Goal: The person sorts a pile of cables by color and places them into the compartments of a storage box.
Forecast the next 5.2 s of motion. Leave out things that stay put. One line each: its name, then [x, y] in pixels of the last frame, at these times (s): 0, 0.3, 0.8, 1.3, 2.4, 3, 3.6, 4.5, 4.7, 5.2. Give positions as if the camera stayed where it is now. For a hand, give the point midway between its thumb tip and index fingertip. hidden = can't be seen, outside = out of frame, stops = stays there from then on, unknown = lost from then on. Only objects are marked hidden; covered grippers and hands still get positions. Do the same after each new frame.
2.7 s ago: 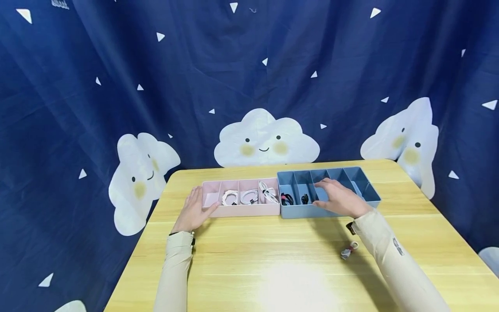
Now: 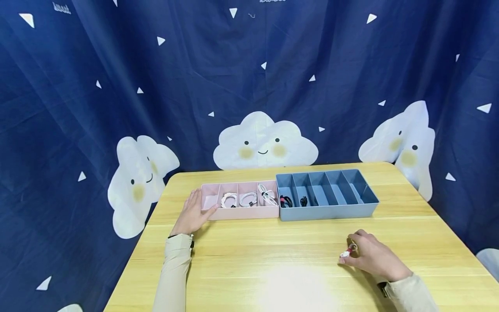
bundled white cable with red tie: [349, 251] [348, 251] [349, 250] [349, 249] [347, 244] [347, 240] [345, 235] [341, 227] [342, 226] [339, 222]
right hand: [343, 257] [344, 258] [348, 258] [348, 258] [347, 253] [346, 249] [344, 243] [341, 235] [341, 234] [339, 229]

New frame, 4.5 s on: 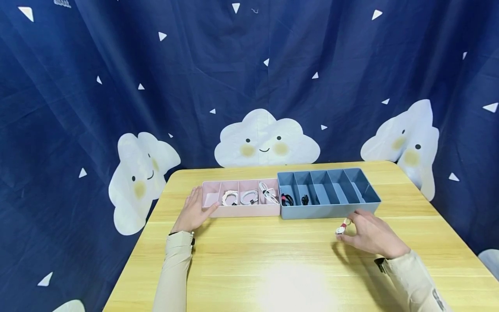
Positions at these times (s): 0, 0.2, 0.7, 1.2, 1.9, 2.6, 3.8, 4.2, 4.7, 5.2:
bundled white cable with red tie: [343, 227] [343, 225] [341, 221] [334, 215] [323, 206] [307, 195] [280, 183] [272, 181] [256, 179] [241, 181]
right hand: [343, 235] [343, 233] [341, 228] [333, 222] [323, 212] [307, 202] [281, 191] [273, 188] [256, 184] [242, 187]

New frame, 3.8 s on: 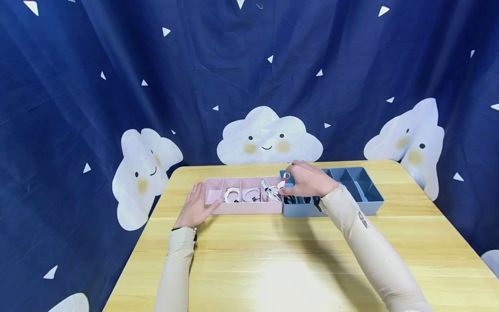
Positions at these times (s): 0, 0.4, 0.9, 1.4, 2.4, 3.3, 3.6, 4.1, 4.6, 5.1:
bundled white cable with red tie: [283, 181] [274, 179] [259, 177] [244, 179] [225, 182] [218, 186] [217, 186] [215, 190] [215, 192] [213, 194]
right hand: [284, 189] [276, 186] [258, 182] [244, 184] [226, 186] [218, 189] [217, 190] [216, 193] stops

